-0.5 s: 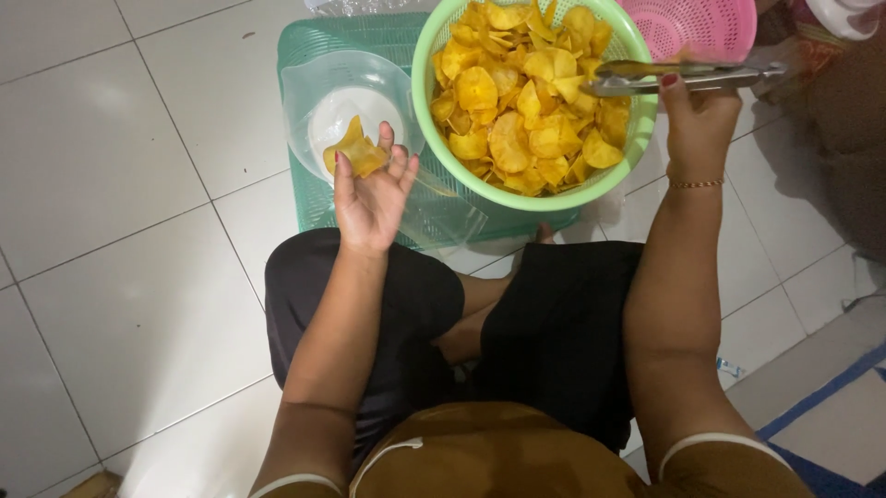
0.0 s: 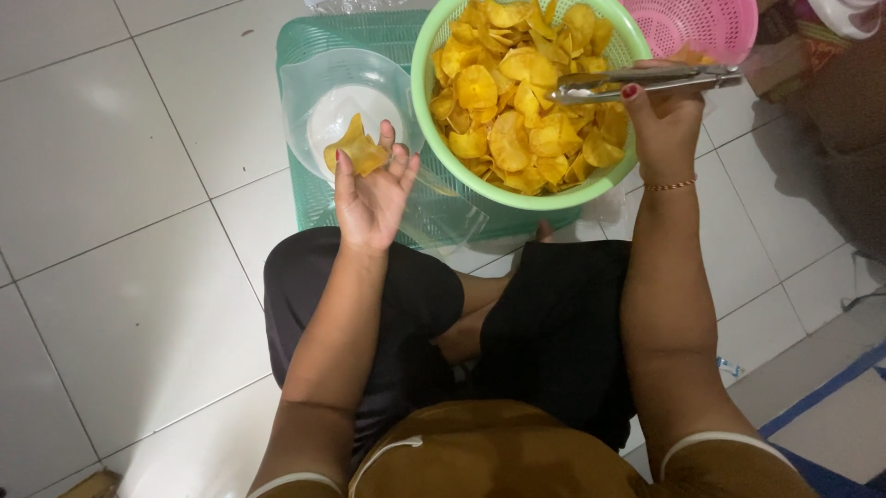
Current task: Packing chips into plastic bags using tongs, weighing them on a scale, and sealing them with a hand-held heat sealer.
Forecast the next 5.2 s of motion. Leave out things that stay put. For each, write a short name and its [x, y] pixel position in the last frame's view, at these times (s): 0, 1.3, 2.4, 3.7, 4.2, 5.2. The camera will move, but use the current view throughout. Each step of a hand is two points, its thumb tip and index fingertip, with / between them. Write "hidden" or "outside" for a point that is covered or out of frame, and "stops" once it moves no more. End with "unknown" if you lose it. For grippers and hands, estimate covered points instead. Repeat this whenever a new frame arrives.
metal tongs: [644, 83] [533, 225] [446, 246] [472, 235] [458, 248] [482, 204]
clear plastic bag with chips: [388, 177] [362, 174] [356, 158] [359, 160] [357, 161] [338, 159]
yellow chip bunch: [530, 68] [413, 188] [375, 178] [384, 176] [373, 171] [370, 178]
left hand: [340, 155]/[364, 124] [295, 153]/[329, 127] [318, 150]/[358, 119] [315, 148]/[341, 118] [327, 149]/[355, 121] [303, 151]/[315, 118]
right hand: [625, 86]/[641, 66] [512, 244]/[518, 217] [439, 249]/[438, 242] [457, 238]/[473, 223] [444, 241]/[448, 241] [468, 206]/[480, 196]

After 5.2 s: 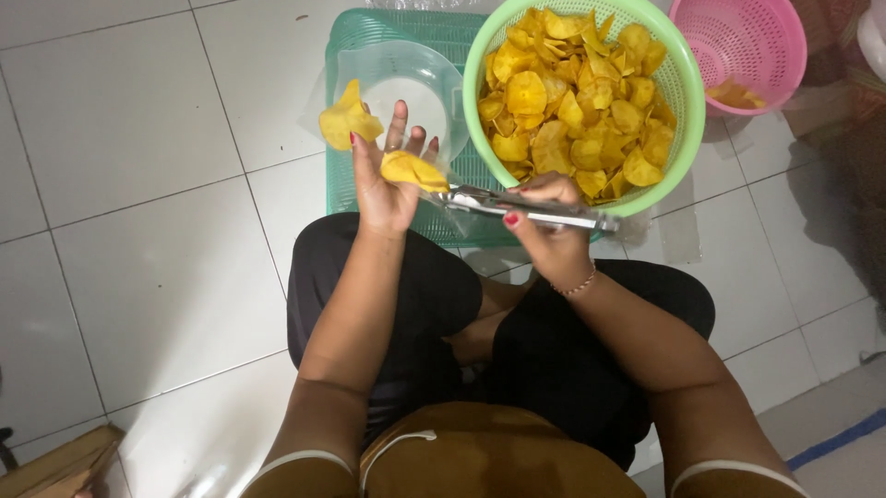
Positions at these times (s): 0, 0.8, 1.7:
metal tongs: [523, 209] [499, 208] [499, 213]
left hand: [349, 137]/[364, 106] [370, 139]/[369, 107] [379, 150]/[376, 119]

